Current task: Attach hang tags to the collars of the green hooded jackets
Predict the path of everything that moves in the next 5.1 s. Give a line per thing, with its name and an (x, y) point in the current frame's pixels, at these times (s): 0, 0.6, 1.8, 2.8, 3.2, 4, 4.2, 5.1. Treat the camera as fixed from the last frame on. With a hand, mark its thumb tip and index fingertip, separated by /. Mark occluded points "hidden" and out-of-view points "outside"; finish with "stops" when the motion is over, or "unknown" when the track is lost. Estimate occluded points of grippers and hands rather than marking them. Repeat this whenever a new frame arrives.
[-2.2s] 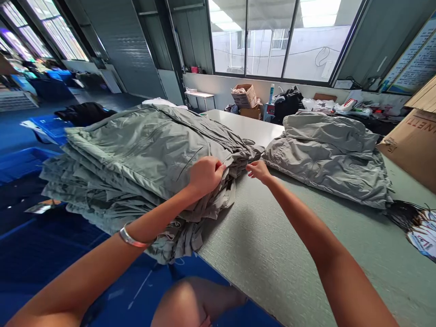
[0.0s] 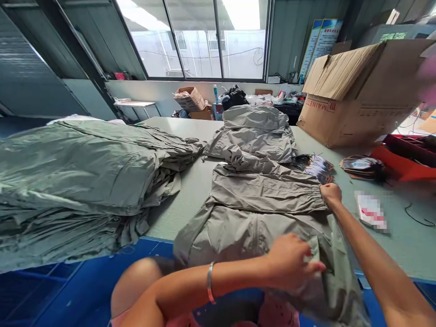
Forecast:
green hooded jacket: (266, 218) (277, 222) (271, 211) (270, 214) (270, 214) (269, 214) (270, 210) (265, 205)
left hand: (323, 269)/(309, 262) (257, 228)/(258, 214) (263, 182)/(264, 183) (267, 182)/(267, 184) (267, 182)/(268, 184) (267, 181)/(268, 183) (266, 174)/(271, 171) (300, 189)/(303, 186)
right hand: (322, 184)/(317, 183) (309, 210)/(309, 205) (274, 179)/(273, 177) (278, 190)/(274, 185) (277, 187)/(276, 183) (277, 186)/(276, 184) (284, 182)/(282, 180) (311, 177)/(313, 175)

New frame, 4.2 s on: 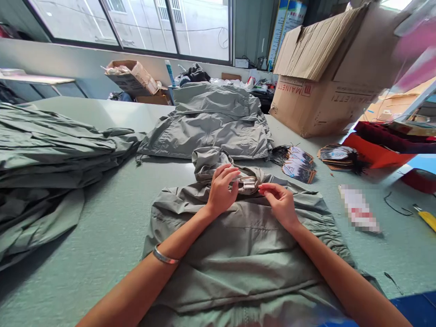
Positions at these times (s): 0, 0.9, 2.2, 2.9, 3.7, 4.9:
green hooded jacket: (245, 245) (237, 238) stops
mountain-print hang tag: hidden (294, 174) (296, 169) (247, 210) (245, 212) (249, 210)
left hand: (237, 181)/(243, 176) (283, 194)/(286, 188) (284, 190)/(292, 183) (245, 206)/(251, 209) (244, 206)/(251, 206) (243, 208)/(249, 208)
right hand: (264, 191)/(261, 187) (293, 176)/(295, 172) (291, 172)/(299, 167) (243, 202)/(250, 196) (240, 215)/(241, 205) (251, 206)/(244, 209)

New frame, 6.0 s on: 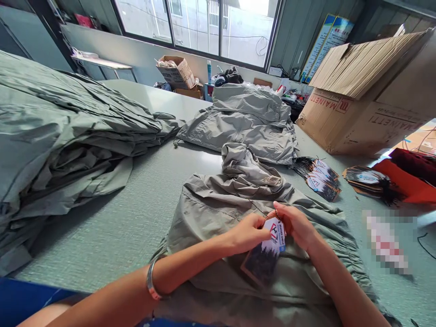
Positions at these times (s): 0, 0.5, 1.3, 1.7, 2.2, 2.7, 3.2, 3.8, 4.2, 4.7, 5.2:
green hooded jacket: (255, 243) (255, 243) (255, 243) (264, 248) (260, 243) (261, 243) (260, 244) (259, 243) (258, 243) (260, 243) (265, 247)
mountain-print hang tag: (265, 252) (265, 255) (269, 241) (274, 217) (284, 226) (282, 228) (281, 228) (280, 228) (280, 228) (278, 227) (278, 212)
left hand: (271, 239)/(267, 239) (278, 230)/(261, 239) (253, 197)/(260, 184) (258, 179)/(265, 174) (266, 183)/(266, 185) (265, 179)/(266, 181) (265, 179)/(265, 186) (270, 182)/(268, 185) (272, 184)/(269, 186) (269, 180)/(268, 182) (274, 178)/(272, 178)
right hand: (272, 202)/(269, 221) (267, 214)/(270, 217) (274, 204)/(274, 205) (281, 182)/(279, 184) (273, 186)/(275, 191) (275, 193)/(278, 196) (269, 188)/(271, 192) (266, 187)/(268, 192) (268, 188)/(268, 194) (273, 183)/(269, 191) (278, 180)/(275, 181)

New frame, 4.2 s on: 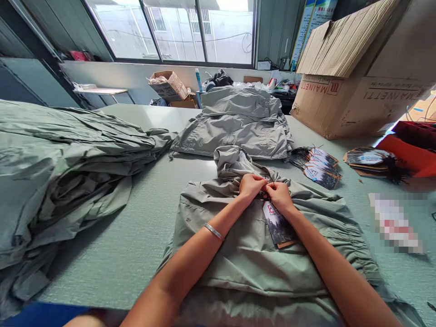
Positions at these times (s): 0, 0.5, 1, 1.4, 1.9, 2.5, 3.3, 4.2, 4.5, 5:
mountain-print hang tag: (279, 224) (277, 223) (273, 209) (266, 206) (267, 209) (267, 209) (267, 209) (268, 203) stops
left hand: (267, 181)/(265, 183) (263, 178)/(263, 179) (265, 175)/(264, 176) (254, 180)/(254, 180) (261, 180)/(260, 179) (261, 180)/(260, 179) (261, 181)/(261, 181) (264, 181)/(265, 183) stops
right hand: (262, 185)/(263, 192) (266, 180)/(264, 189) (268, 176)/(268, 178) (260, 180)/(263, 179) (258, 181)/(257, 181) (258, 182)/(258, 184) (257, 183)/(258, 185) (262, 181)/(261, 179) stops

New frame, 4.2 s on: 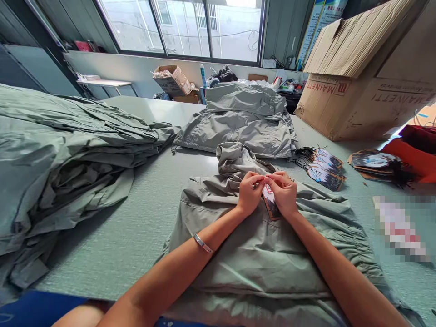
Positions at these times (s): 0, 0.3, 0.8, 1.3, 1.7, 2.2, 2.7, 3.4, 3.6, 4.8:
left hand: (268, 179)/(269, 181) (269, 178)/(269, 180) (269, 179)/(269, 180) (272, 179)/(273, 175) (274, 178)/(275, 181) (272, 179)/(274, 183) (266, 181)/(269, 187) (265, 182)/(266, 189) (266, 181)/(266, 189) (266, 180)/(270, 185)
right hand: (266, 179)/(265, 176) (266, 178)/(265, 174) (267, 177)/(265, 177) (270, 175)/(268, 174) (276, 173)/(274, 174) (290, 168)/(292, 170) (287, 175)/(291, 176) (289, 177)/(286, 173) (279, 185)/(274, 182) (277, 194)/(276, 196)

